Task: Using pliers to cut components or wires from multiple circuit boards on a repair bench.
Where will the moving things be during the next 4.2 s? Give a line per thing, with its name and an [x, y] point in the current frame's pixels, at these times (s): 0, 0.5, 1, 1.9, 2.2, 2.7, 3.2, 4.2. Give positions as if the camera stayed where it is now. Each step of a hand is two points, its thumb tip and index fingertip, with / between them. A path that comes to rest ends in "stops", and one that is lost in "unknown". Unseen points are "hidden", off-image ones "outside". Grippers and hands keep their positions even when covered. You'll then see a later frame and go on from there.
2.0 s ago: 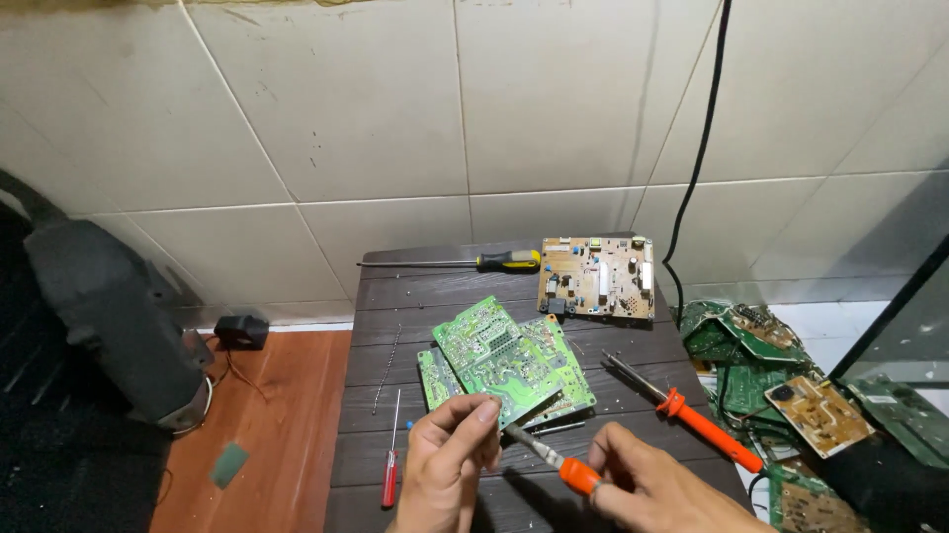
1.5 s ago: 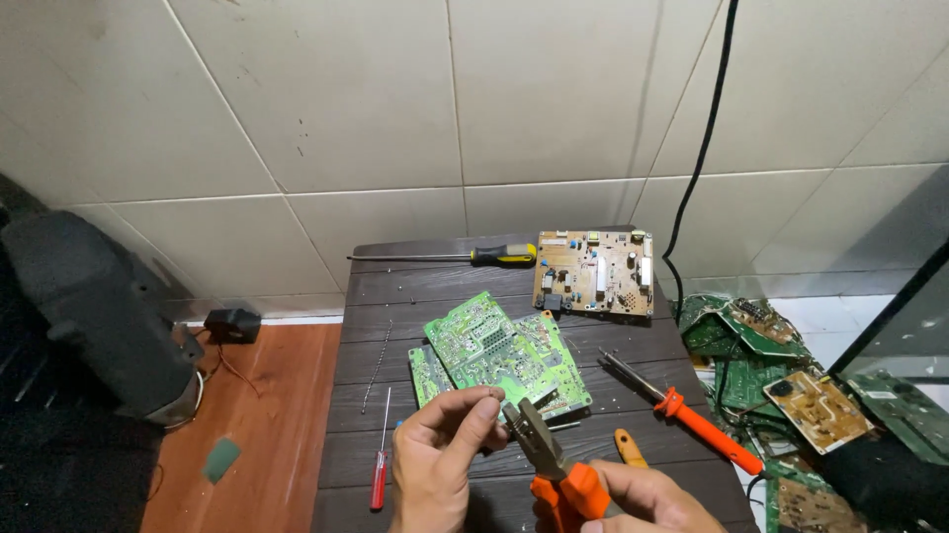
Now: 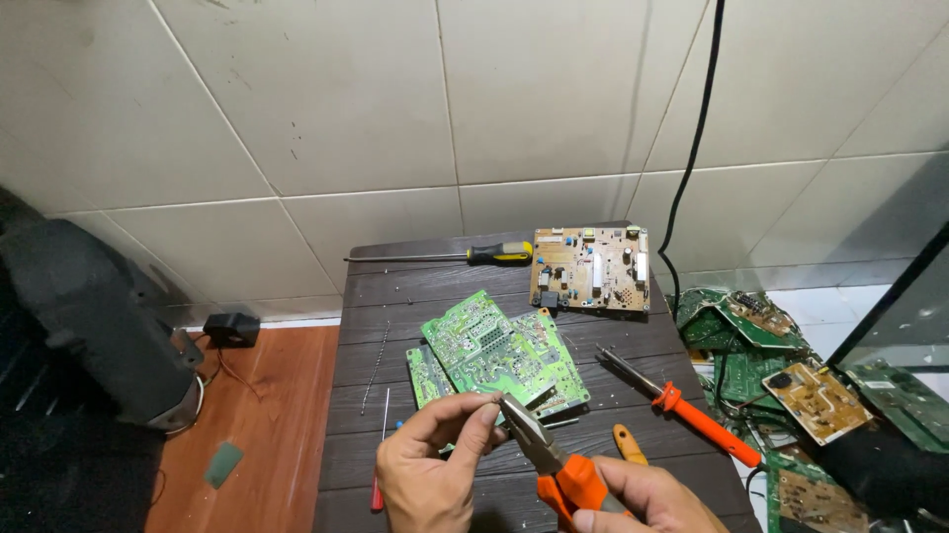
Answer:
right hand: [572, 511]/[547, 490] [571, 505]/[537, 478] [572, 506]/[540, 487] [575, 507]/[541, 490] [574, 509]/[543, 487] [576, 511]/[555, 497] [585, 495]/[552, 480] [580, 505]/[576, 512]

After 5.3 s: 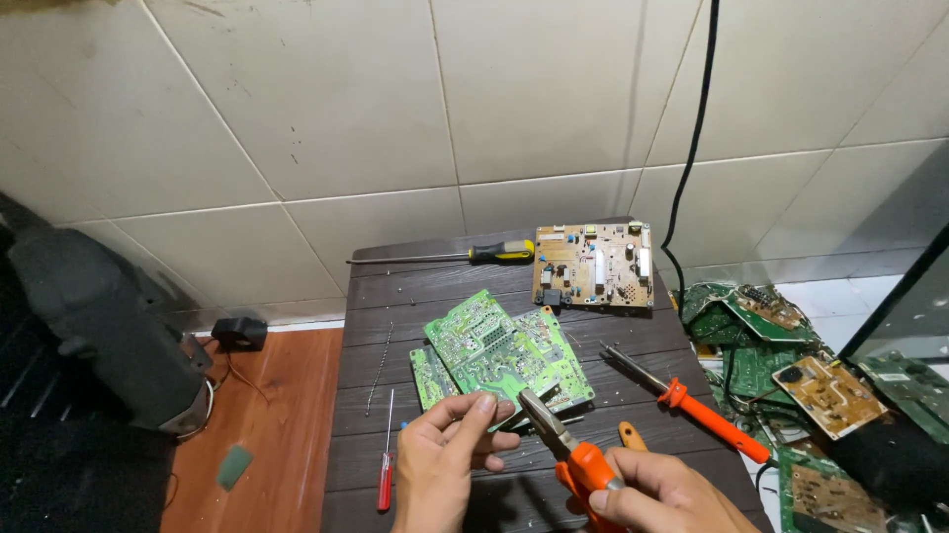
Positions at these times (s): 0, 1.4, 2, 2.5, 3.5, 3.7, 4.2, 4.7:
right hand: [595, 489]/[570, 482] [593, 510]/[598, 506] [590, 508]/[593, 504] [586, 507]/[599, 508] [589, 509]/[595, 509] [595, 500]/[594, 495] [585, 508]/[585, 496] [586, 509]/[569, 477]

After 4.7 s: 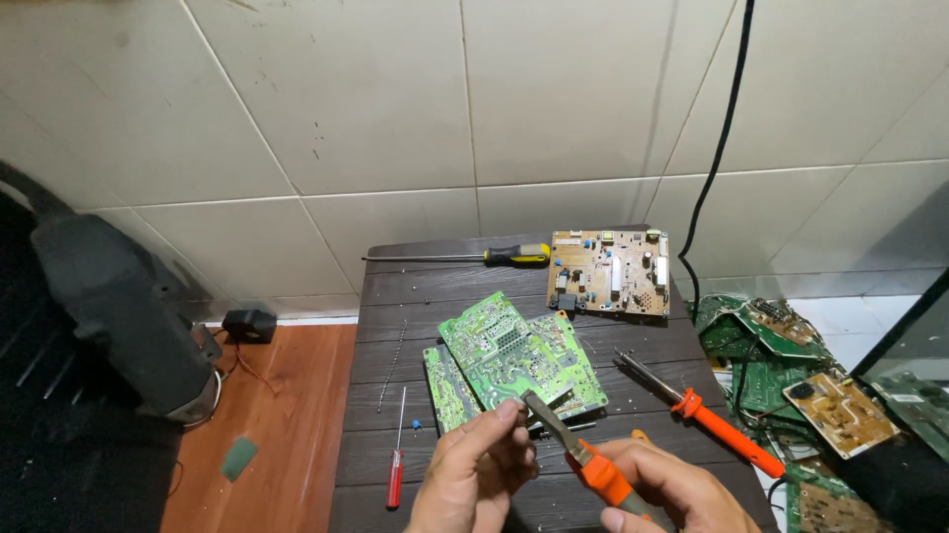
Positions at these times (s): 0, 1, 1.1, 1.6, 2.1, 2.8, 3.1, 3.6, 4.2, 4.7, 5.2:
orange-handled pliers: [598, 469] [598, 477] [597, 478] [597, 488] [599, 488] [598, 492] [599, 491] [596, 494] [598, 492] [606, 470] [611, 447]
left hand: [510, 404]/[523, 413] [524, 420]/[515, 403] [519, 415]/[513, 404] [515, 414]/[515, 404] [518, 420]/[518, 408] [519, 425]/[515, 419] [518, 423]/[514, 416] [519, 437]/[518, 430] [524, 429]/[524, 424] [506, 409]/[503, 397] [510, 415]/[510, 405]
right hand: [603, 513]/[585, 480] [616, 503]/[573, 476] [617, 504]/[572, 480] [621, 516]/[572, 495] [623, 512]/[573, 495] [620, 515]/[575, 495] [623, 519]/[575, 498] [609, 522]/[577, 506] [612, 519]/[578, 502] [626, 502]/[581, 469] [627, 492]/[621, 449]

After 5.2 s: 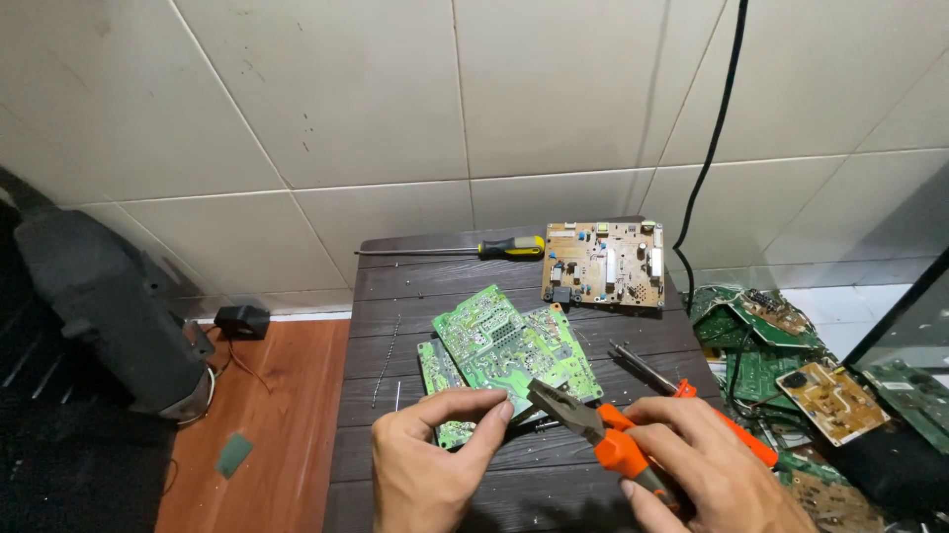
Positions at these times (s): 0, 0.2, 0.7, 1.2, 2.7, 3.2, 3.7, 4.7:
orange-handled pliers: [608, 438] [611, 449] [608, 477] [614, 481] hidden hidden [610, 500] [556, 481]
tiny electronic component with wire leads: [510, 398] [509, 395] [512, 395] [521, 405] [542, 432] [534, 429] [528, 428] [512, 397]
left hand: [506, 407]/[506, 397] [505, 404]/[505, 394] [505, 402]/[508, 391] [516, 411]/[518, 399] [526, 441]/[536, 424] [524, 434]/[536, 431] [513, 430]/[527, 432] [504, 404]/[509, 395]
right hand: [624, 482]/[618, 440] [620, 489]/[602, 459] [638, 497]/[591, 475] [641, 490]/[589, 479] unknown

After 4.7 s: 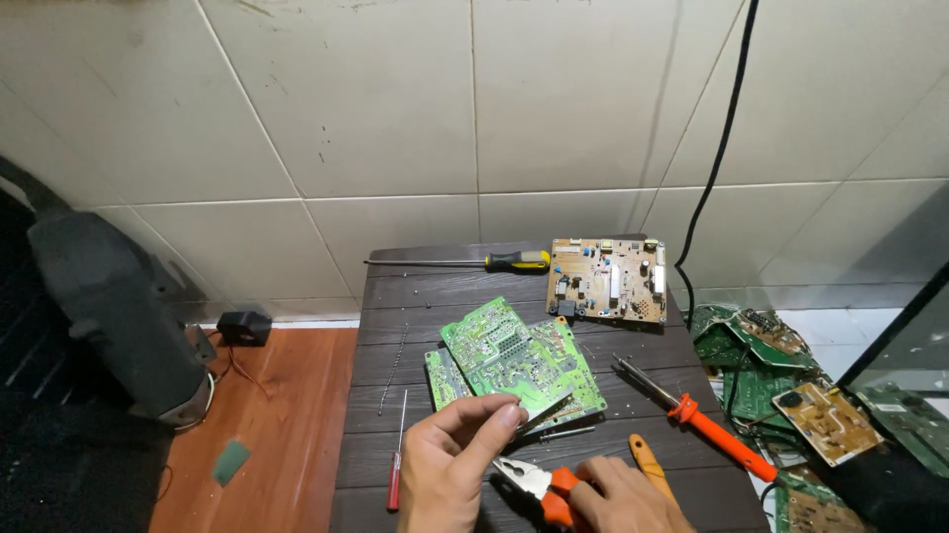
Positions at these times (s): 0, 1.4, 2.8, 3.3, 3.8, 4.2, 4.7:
tiny electronic component with wire leads: [522, 404] [562, 456] [571, 460] [575, 462] [568, 465] hidden hidden
left hand: [514, 411]/[518, 402] [554, 450]/[556, 453] [563, 466]/[567, 466] [564, 468]/[568, 468] [562, 463]/[565, 464] [464, 451]/[466, 459] [395, 453]/[394, 471]
right hand: [559, 527]/[571, 492] [578, 468]/[570, 459] [578, 481]/[574, 446] [583, 482]/[578, 445] [586, 483]/[581, 426] [602, 486]/[587, 410] outside/[576, 463]

